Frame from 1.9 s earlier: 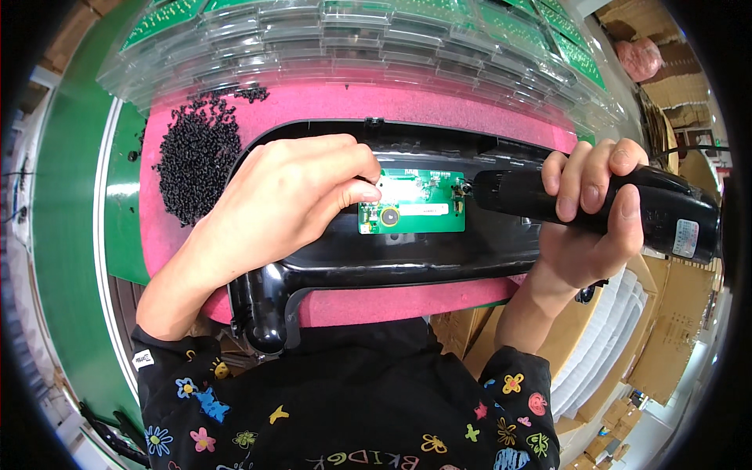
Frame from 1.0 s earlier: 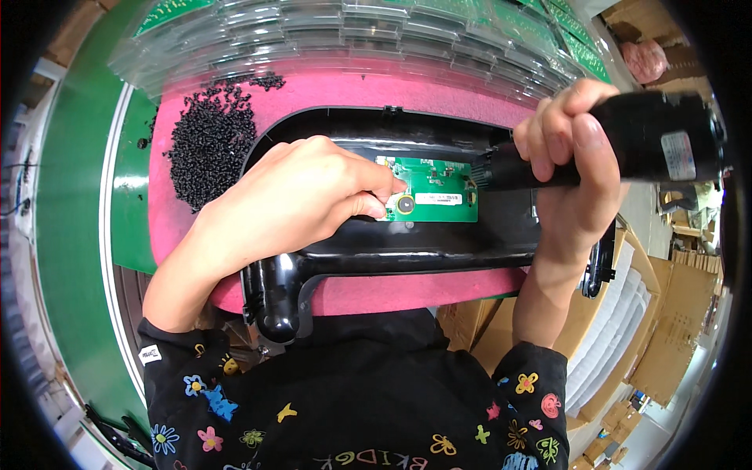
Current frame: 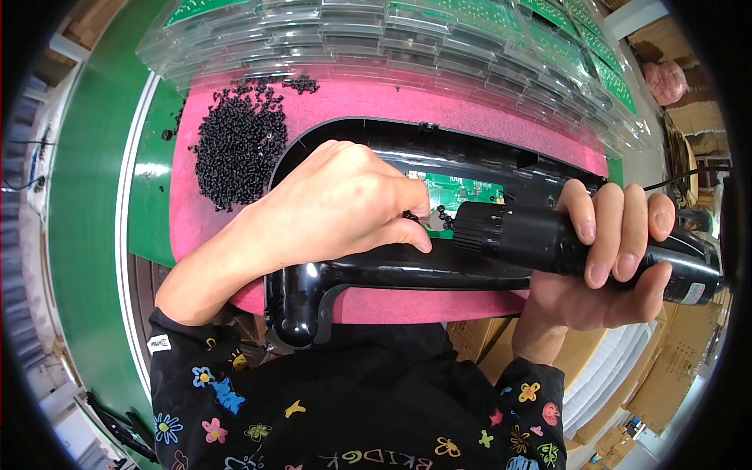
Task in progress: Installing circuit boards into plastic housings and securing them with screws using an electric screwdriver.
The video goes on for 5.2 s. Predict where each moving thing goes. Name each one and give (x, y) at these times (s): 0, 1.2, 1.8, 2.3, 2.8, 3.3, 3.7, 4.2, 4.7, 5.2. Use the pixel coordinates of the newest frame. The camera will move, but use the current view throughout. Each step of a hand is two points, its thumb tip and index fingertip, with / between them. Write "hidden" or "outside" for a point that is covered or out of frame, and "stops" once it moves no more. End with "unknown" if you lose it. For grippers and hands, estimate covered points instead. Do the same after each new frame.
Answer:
black electric screwdriver: (576, 244) (571, 224) (564, 148) (581, 229) (583, 253) (576, 256) (571, 229) (575, 254) (606, 252) (639, 218)
left hand: (417, 247)/(406, 216) (410, 156)/(388, 159) (404, 187)/(398, 177) (415, 212)/(408, 193) (406, 217)/(401, 208) (410, 182)/(380, 192) (414, 190)/(411, 180) (410, 223)/(401, 206) (425, 244)/(435, 216) (410, 223)/(418, 202)
right hand: (666, 279)/(663, 230) (593, 224)/(612, 165) (508, 140)/(500, 93) (683, 261)/(677, 213) (646, 313)/(652, 227) (571, 293)/(575, 205) (453, 252)/(487, 183) (603, 311)/(602, 208) (698, 332)/(706, 228) (693, 251)/(661, 151)

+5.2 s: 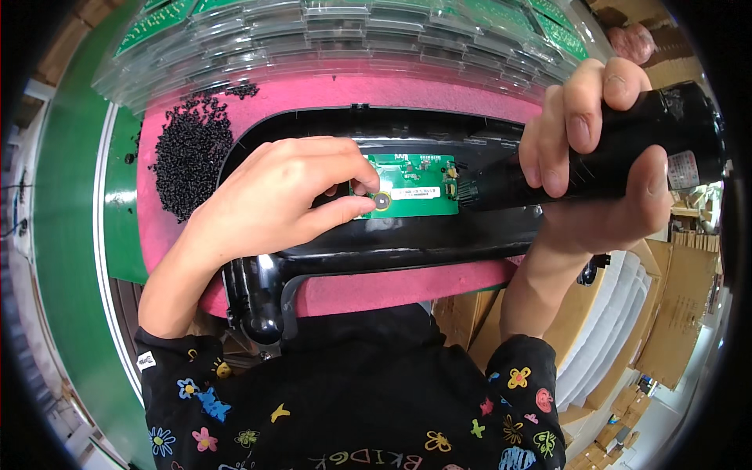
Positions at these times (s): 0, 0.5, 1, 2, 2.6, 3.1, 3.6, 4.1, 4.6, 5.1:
black electric screwdriver: (593, 159) (589, 173) (594, 153) (519, 98) stops
black plastic housing: (409, 227) (409, 227) (403, 225) (446, 189) (450, 200) (356, 16) (47, 261) (58, 339) stops
green circuit board: (408, 186) (403, 186) (399, 186) (399, 186) (399, 186) (171, 209) (47, 281) (61, 349) stops
left hand: (358, 207)/(363, 186) (359, 204)/(361, 182) (341, 158)/(346, 143) (311, 135)/(304, 120) (327, 152)/(315, 138) (114, 264)/(100, 248) (69, 297)/(69, 280) (85, 210)/(76, 187) (403, 226)/(418, 212) (390, 214)/(401, 213)
right hand: (666, 181)/(603, 80) (636, 281)/(613, 160) (665, 201)/(604, 109) unknown

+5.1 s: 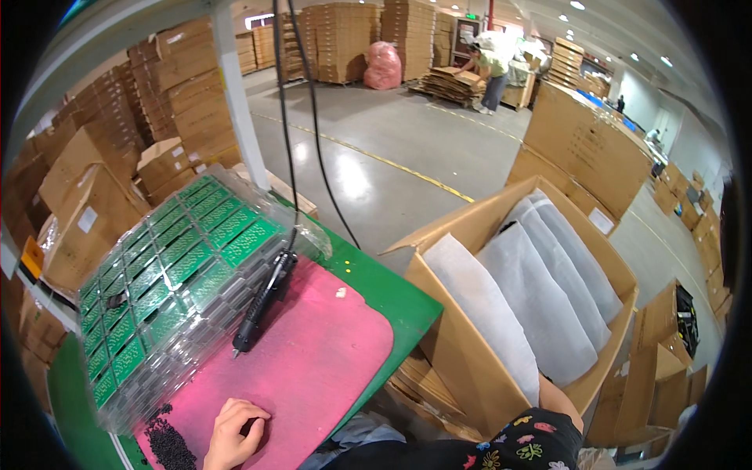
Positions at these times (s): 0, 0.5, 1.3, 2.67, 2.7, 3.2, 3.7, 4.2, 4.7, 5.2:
black plastic housing: hidden hidden (532, 294) (271, 411) (271, 411) (263, 406) (264, 418) stops
green circuit board: hidden hidden hidden (181, 313) (181, 313) (208, 274) (163, 303) (206, 419) (226, 418) (250, 423)
left hand: (265, 422)/(267, 418) (256, 419)/(261, 416) (269, 424)/(271, 416) (211, 415)/(198, 407) (213, 413)/(200, 405) (208, 405)/(193, 406) (196, 406)/(175, 392) (209, 428)/(176, 399) (232, 445)/(195, 410) (252, 454)/(224, 419)
right hand: (505, 351)/(511, 341) (487, 308)/(482, 303) (528, 274)/(534, 288) (220, 354)/(212, 344) (214, 340)/(203, 329) (203, 276)/(200, 262) (180, 301)/(164, 287) (219, 399)/(197, 397) (259, 383)/(250, 377) (302, 420)/(267, 385)

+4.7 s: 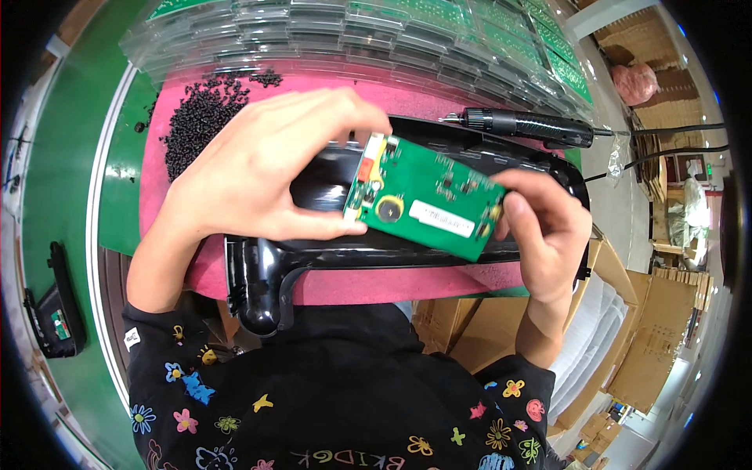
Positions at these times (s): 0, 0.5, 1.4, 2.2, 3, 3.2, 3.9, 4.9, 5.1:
black electric screwdriver: (524, 126) (524, 126) (524, 126) (524, 126) (539, 115) (535, 93) (513, 156) (516, 175) (539, 179)
green circuit board: (425, 196) (408, 215) (405, 190) stops
bunch of small black screws: hidden hidden hidden hidden hidden hidden (387, 149) (369, 165) (394, 156)
left hand: (350, 218)/(380, 133) (339, 239)/(361, 169) (345, 224)/(358, 155) (348, 179)/(356, 124) (240, 101)/(246, 90) (241, 96)/(249, 87) (369, 153)/(371, 142) (354, 160)/(354, 152) (331, 114)/(336, 122)
right hand: (499, 201)/(492, 182) (452, 265)/(467, 196) (450, 229)/(461, 177) (491, 211)/(507, 155) (588, 102)/(630, 116) (547, 67)/(555, 53) (617, 153)/(591, 119) (615, 196)/(599, 148) (632, 211)/(624, 168)

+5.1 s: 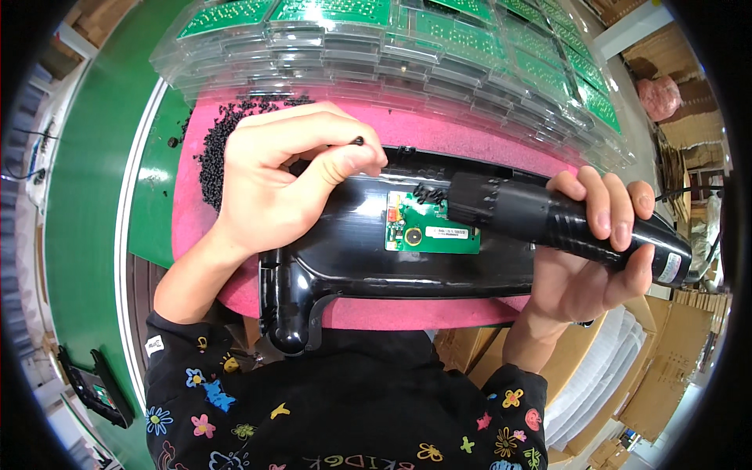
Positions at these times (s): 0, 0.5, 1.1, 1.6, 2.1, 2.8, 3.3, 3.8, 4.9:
black electric screwdriver: (564, 223) (569, 239) (574, 258) (600, 238) (592, 229) (593, 201) (569, 251) (551, 241) (549, 234)
bunch of small black screws: (428, 195) (431, 200) (446, 222) (484, 218) (475, 215) (456, 234) (442, 246) (422, 241) (423, 214)
left hand: (368, 152)/(373, 159) (395, 207)/(402, 196) (394, 210)/(395, 211) (395, 216)/(386, 212) (389, 231)/(384, 223) (390, 224)/(381, 220) (407, 243)/(409, 231) (405, 241)/(411, 220) (390, 180)/(394, 168)

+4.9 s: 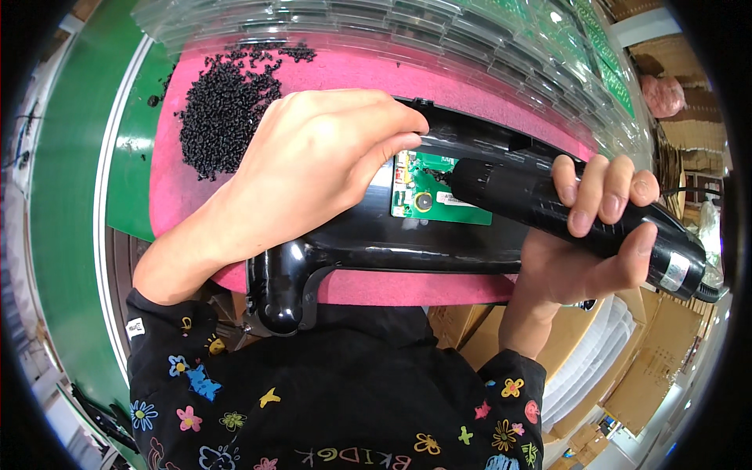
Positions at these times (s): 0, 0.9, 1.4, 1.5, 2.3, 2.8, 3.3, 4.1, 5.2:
black electric screwdriver: (576, 214) (571, 188) (580, 219) (580, 223) (576, 236) (581, 219) (569, 186) (576, 127) (585, 218)
bunch of small black screws: (441, 177) (419, 171) (442, 179) (441, 179) (432, 196) (440, 170) hidden hidden hidden
left hand: (401, 138)/(407, 125) (397, 160)/(393, 144) (407, 181)/(409, 167) (407, 183)/(413, 170) (419, 200)/(416, 195) (400, 108)/(391, 108) (422, 137)/(400, 126) (411, 162)/(408, 144) (404, 151)/(404, 139)
right hand: (651, 242)/(642, 194) (670, 207)/(644, 148) (698, 276)/(686, 224) (695, 283)/(686, 228) (690, 308)/(689, 239) (681, 274)/(670, 197) (621, 177)/(600, 108) (584, 119)/(525, 56) (692, 246)/(667, 169)

